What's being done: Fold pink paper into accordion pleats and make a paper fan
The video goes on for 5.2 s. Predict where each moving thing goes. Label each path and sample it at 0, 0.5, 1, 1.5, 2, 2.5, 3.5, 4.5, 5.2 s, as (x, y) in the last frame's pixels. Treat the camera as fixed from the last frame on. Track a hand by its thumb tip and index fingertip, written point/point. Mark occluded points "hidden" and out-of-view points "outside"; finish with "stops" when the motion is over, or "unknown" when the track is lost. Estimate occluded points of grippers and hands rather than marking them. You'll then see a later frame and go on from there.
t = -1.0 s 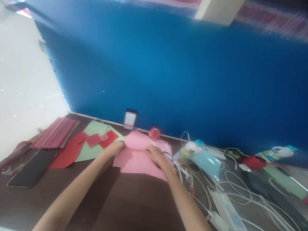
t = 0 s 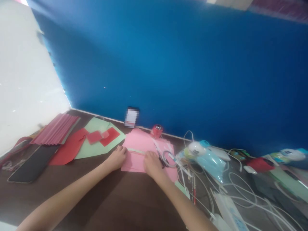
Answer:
pink pleated paper: (136, 152) (133, 151) (136, 153) (134, 163) (139, 145) (138, 147) (134, 149) (134, 151) (135, 159)
left hand: (122, 155)/(124, 156) (128, 158)/(131, 149) (128, 153)/(129, 152) (126, 155)/(124, 156) (126, 146)/(131, 148) (127, 154)/(132, 151) (124, 148)/(124, 151) (125, 150)/(126, 151) (128, 155)/(128, 155)
right hand: (146, 159)/(145, 158) (132, 161)/(133, 150) (145, 154)/(146, 154) (143, 162)/(144, 161) (146, 152)/(144, 148) (148, 156)/(144, 151) (144, 154)/(144, 155) (140, 154)/(139, 155) (142, 157)/(143, 159)

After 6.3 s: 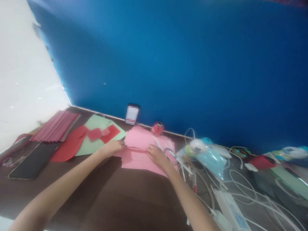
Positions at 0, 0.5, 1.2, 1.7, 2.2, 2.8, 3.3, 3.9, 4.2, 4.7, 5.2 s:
left hand: (122, 147)/(125, 149) (119, 153)/(124, 152) (123, 146)/(125, 148) (123, 151)/(125, 152) (123, 149)/(124, 151) (122, 145)/(126, 145) (124, 148)/(125, 149) (128, 148)/(124, 152) (127, 148)/(126, 150) (120, 150)/(125, 149) (120, 158)/(121, 158)
right hand: (147, 152)/(147, 154) (147, 156)/(147, 158) (150, 148)/(147, 150) (147, 156)/(146, 159) (146, 155)/(145, 157) (146, 151)/(145, 151) (146, 154)/(145, 155) (144, 152)/(145, 155) (144, 152)/(145, 155) (148, 155)/(145, 155) (147, 160)/(144, 158)

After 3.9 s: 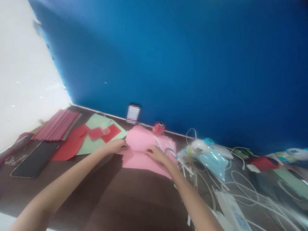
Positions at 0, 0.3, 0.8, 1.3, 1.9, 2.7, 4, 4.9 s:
pink pleated paper: (137, 152) (137, 152) (137, 151) (136, 154) (139, 151) (139, 154) (143, 151) (145, 156)
left hand: (129, 148)/(124, 152) (128, 148)/(127, 150) (121, 149)/(126, 149) (120, 157)/(122, 158) (126, 150)/(126, 151) (129, 152)/(132, 153) (142, 154)/(141, 158) (103, 136)/(102, 132)
right hand: (145, 152)/(146, 155) (145, 152)/(146, 155) (149, 155)/(146, 155) (148, 160)/(145, 158) (149, 154)/(148, 153) (150, 157)/(149, 159) (144, 148)/(146, 147) (151, 144)/(151, 142)

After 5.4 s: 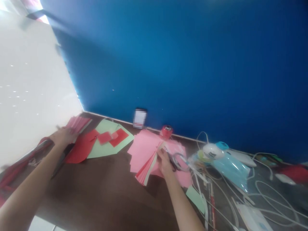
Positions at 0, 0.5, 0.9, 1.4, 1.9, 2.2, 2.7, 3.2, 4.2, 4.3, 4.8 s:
pink pleated paper: (73, 128) (90, 129) (140, 154) (139, 155) (140, 157) (140, 157) (142, 158) (143, 158) (152, 148) (149, 150) (141, 148)
left hand: (80, 135)/(73, 131) (84, 134)/(87, 131) (126, 154)/(132, 154) (128, 153)/(131, 150) (130, 157)/(133, 152) (132, 156)/(133, 157) (135, 154)/(137, 156) (135, 153)/(137, 155) (142, 147)/(135, 136) (145, 147)/(144, 141) (145, 146)/(147, 148)
right hand: (156, 150)/(157, 147) (160, 148)/(169, 144) (145, 160)/(148, 145) (146, 158)/(149, 156) (149, 160)/(144, 159) (146, 160)/(145, 156) (151, 161)/(149, 159) (151, 162)/(150, 160) (151, 152)/(151, 152) (149, 154)/(149, 149) (145, 161)/(143, 149)

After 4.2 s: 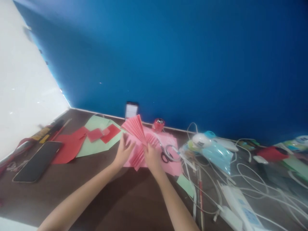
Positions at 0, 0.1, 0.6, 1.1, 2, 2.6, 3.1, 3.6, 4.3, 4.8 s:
pink pleated paper: (143, 141) (141, 143) (132, 142) (129, 146) (136, 147) (136, 145) (139, 146) stops
left hand: (134, 141)/(127, 130) (137, 141)/(136, 135) (137, 140)/(139, 142) (135, 142)/(135, 142) (142, 146)/(143, 146) (140, 140)/(141, 142) (143, 141)/(143, 139) (142, 142)/(144, 140) (144, 151)/(143, 150) (139, 152)/(140, 151)
right hand: (144, 145)/(144, 145) (141, 148)/(142, 143) (138, 154)/(135, 143) unknown

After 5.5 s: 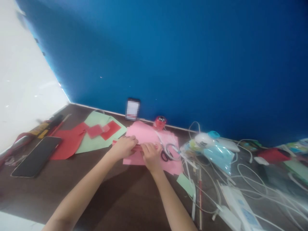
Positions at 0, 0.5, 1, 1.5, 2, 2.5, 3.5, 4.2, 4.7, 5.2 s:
pink pleated paper: (139, 148) (144, 147) (143, 144) (144, 143) (142, 143) (144, 143) (145, 143) (147, 141) (144, 141) (144, 143)
left hand: (134, 148)/(137, 145) (139, 144)/(147, 145) (138, 144)/(143, 143) (144, 144)/(144, 145) (142, 144)/(140, 146) (141, 143)/(143, 142) (135, 145)/(132, 139) (135, 151)/(134, 138) (134, 150)/(129, 138) (133, 149)/(129, 140)
right hand: (142, 148)/(140, 146) (144, 146)/(145, 145) (144, 146)/(145, 146) (145, 145)/(146, 149) (144, 146)/(141, 144) (144, 145)/(143, 145) (147, 145)/(147, 143) (151, 148)/(145, 141) (140, 148)/(138, 150) unknown

